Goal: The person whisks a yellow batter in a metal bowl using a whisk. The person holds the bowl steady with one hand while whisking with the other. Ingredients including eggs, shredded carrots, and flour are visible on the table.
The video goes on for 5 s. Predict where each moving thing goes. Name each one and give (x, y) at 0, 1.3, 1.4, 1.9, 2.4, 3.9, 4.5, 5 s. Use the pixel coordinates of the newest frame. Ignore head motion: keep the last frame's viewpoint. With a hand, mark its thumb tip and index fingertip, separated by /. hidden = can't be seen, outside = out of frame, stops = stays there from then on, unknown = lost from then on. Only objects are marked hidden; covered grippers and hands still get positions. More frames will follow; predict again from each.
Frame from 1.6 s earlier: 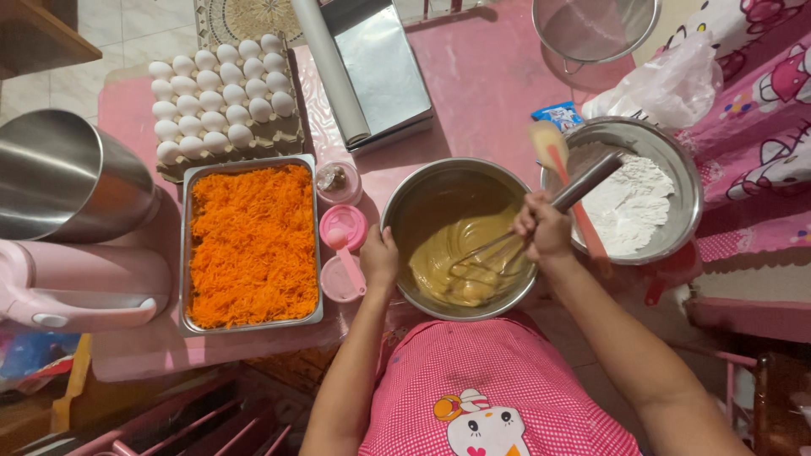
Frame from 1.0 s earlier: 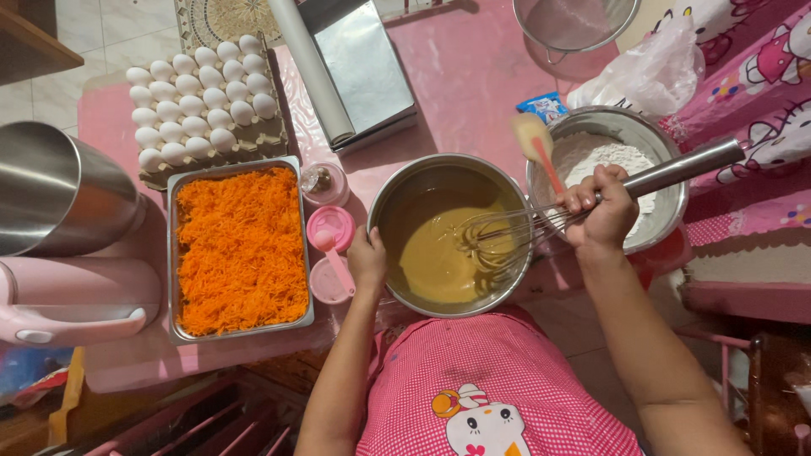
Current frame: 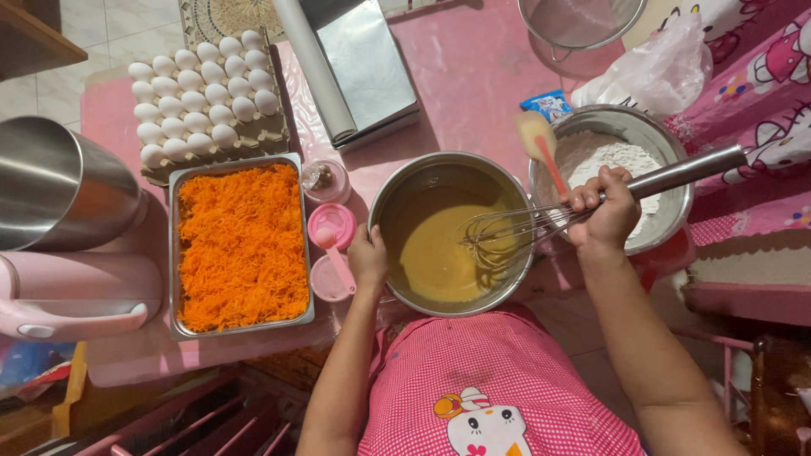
metal balloon whisk: (598, 200) (500, 214) (524, 216) (500, 219) (605, 199) (594, 200) (519, 200) (554, 204)
left hand: (374, 227)/(377, 229) (375, 228)/(374, 220) (376, 229)/(374, 219) (374, 228)/(374, 220) (374, 230)/(374, 221) (376, 230)/(376, 221) (387, 235)/(376, 222) (398, 239)/(384, 220)
right hand: (603, 167)/(610, 183) (489, 189)/(491, 209) (515, 189)/(521, 208) (497, 189)/(494, 209) (635, 163)/(612, 187) (618, 164)/(599, 186) (538, 172)/(522, 193) (542, 174)/(545, 192)

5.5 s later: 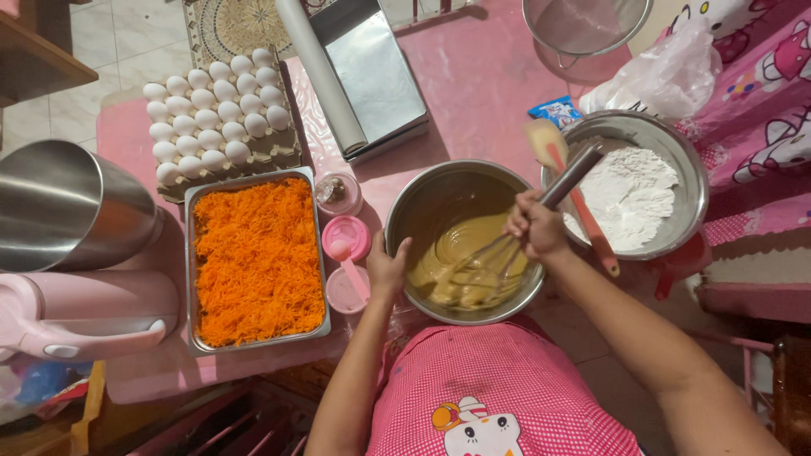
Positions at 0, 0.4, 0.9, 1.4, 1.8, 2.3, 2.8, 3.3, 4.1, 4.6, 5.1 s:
metal balloon whisk: (532, 218) (600, 187) (512, 220) (518, 196) (563, 221) (508, 224) (549, 208) (569, 219) (558, 215) (509, 229) (606, 221)
left hand: (409, 239)/(392, 226) (400, 240)/(372, 223) (396, 267)/(372, 239) (395, 265)/(375, 229) (390, 264)/(376, 222) (390, 262)/(378, 220) (388, 262)/(380, 220) (392, 262)/(380, 222) (391, 269)/(372, 229) (395, 277)/(367, 241) (398, 275)/(371, 240)
right hand: (518, 197)/(524, 205) (608, 151)/(606, 167) (499, 198)/(503, 208) (521, 165)/(516, 181) (549, 196)/(556, 207) (498, 200)/(501, 212) (551, 177)/(548, 191) (564, 193)/(566, 211) (546, 193)/(548, 198) (501, 204)/(500, 221) (622, 188)/(614, 212)

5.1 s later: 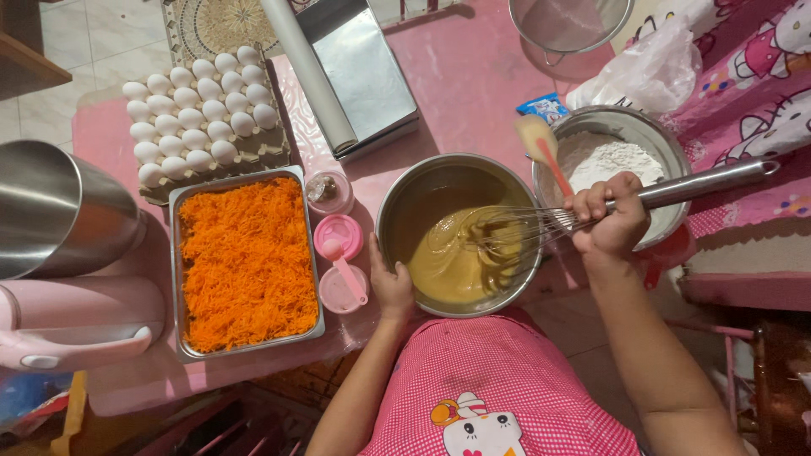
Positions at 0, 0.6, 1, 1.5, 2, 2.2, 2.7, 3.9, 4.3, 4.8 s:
metal balloon whisk: (608, 208) (611, 200) (583, 196) (546, 222) (558, 228) (558, 232) (556, 232) (555, 233) (554, 230) (560, 197)
right hand: (624, 174)/(616, 199) (628, 165)/(619, 188) (592, 166)/(594, 178) (542, 199)/(544, 214) (556, 207)/(556, 219) (558, 207)/(558, 219) (560, 206)/(561, 217) (558, 205)/(558, 216) (558, 202)/(557, 215) (580, 166)/(566, 181)

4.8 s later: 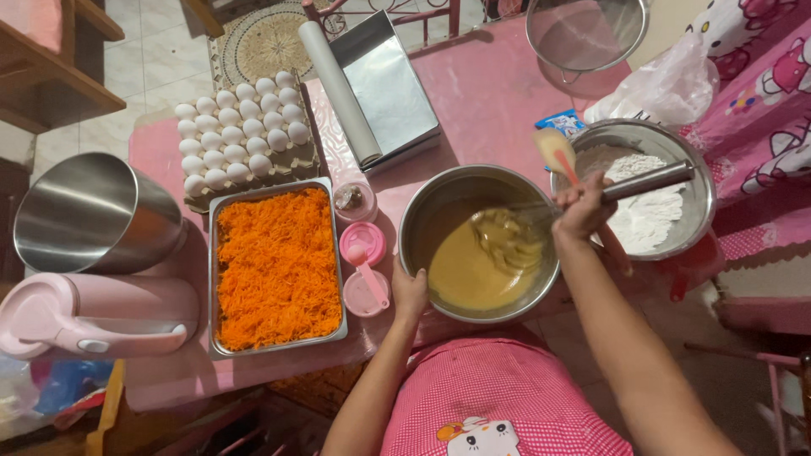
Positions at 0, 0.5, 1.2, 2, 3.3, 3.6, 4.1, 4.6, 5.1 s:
metal balloon whisk: (580, 203) (556, 203) (579, 179) (581, 174) (580, 195) (543, 233) (636, 211) (637, 209) (587, 195)
left hand: (424, 267)/(403, 245) (418, 265)/(403, 249) (421, 264)/(408, 249) (424, 243)/(407, 225) (415, 248)/(410, 236) stops
right hand: (599, 172)/(586, 188) (538, 184)/(543, 193) (560, 157)/(567, 172) (586, 141)/(583, 149) (580, 164)/(577, 174) (535, 211)/(536, 221) (647, 175)/(648, 189) (650, 174)/(650, 189) (598, 163)/(595, 176)

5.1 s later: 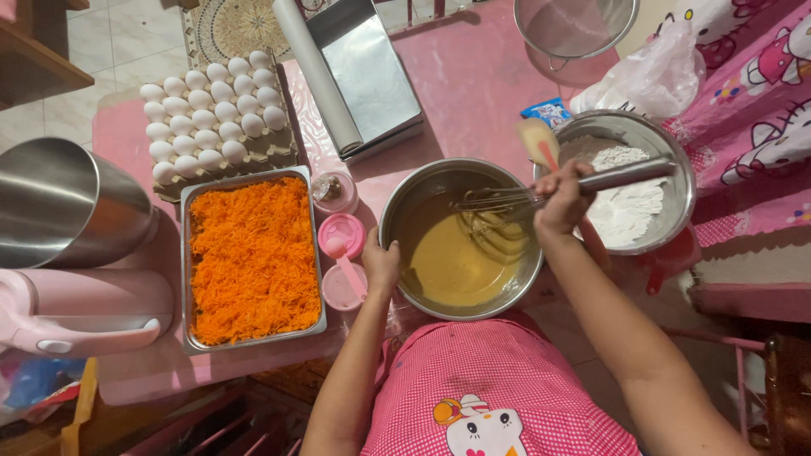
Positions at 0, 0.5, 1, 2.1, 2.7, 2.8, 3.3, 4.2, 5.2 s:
metal balloon whisk: (560, 191) (498, 203) (556, 185) (523, 225) (551, 239) (551, 234) (548, 232) (547, 224) (546, 231)
left hand: (395, 240)/(386, 224) (396, 240)/(388, 225) (403, 237)/(392, 226) (399, 238)/(387, 226) (419, 244)/(384, 208) (426, 249)/(392, 213) (421, 249)/(401, 215) (417, 245)/(405, 224) (395, 250)/(372, 220)
right hand: (572, 159)/(568, 172) (482, 181)/(486, 196) (555, 154)/(548, 171) (523, 200)/(521, 209) (555, 212)/(554, 226) (554, 211)/(554, 223) (546, 207)/(547, 221) (538, 203)/(542, 216) (545, 205)/(546, 218)

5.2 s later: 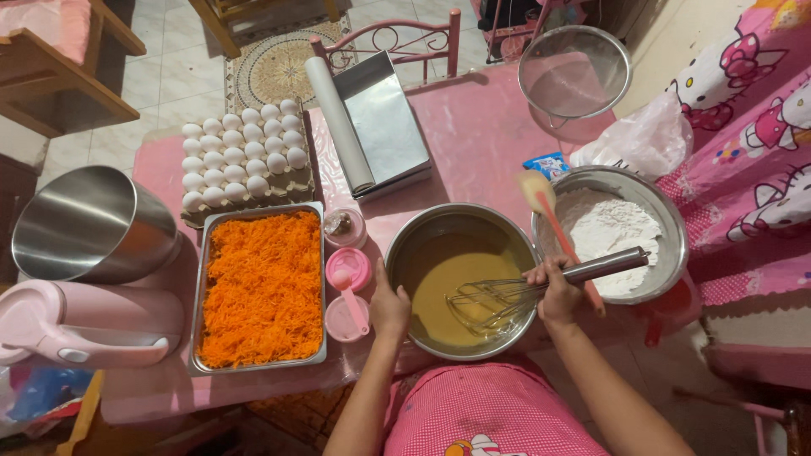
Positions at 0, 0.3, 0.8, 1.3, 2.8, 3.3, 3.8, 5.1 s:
metal balloon whisk: (550, 280) (564, 265) (503, 264) (530, 250) (602, 271) (585, 253) (515, 269) (550, 245)
right hand: (549, 255)/(550, 267) (576, 237)/(571, 251) (488, 244)/(490, 257) (541, 222)/(529, 239) (614, 238)/(612, 256) (601, 223)/(595, 238) (499, 247)/(501, 258) (547, 216)/(548, 227)

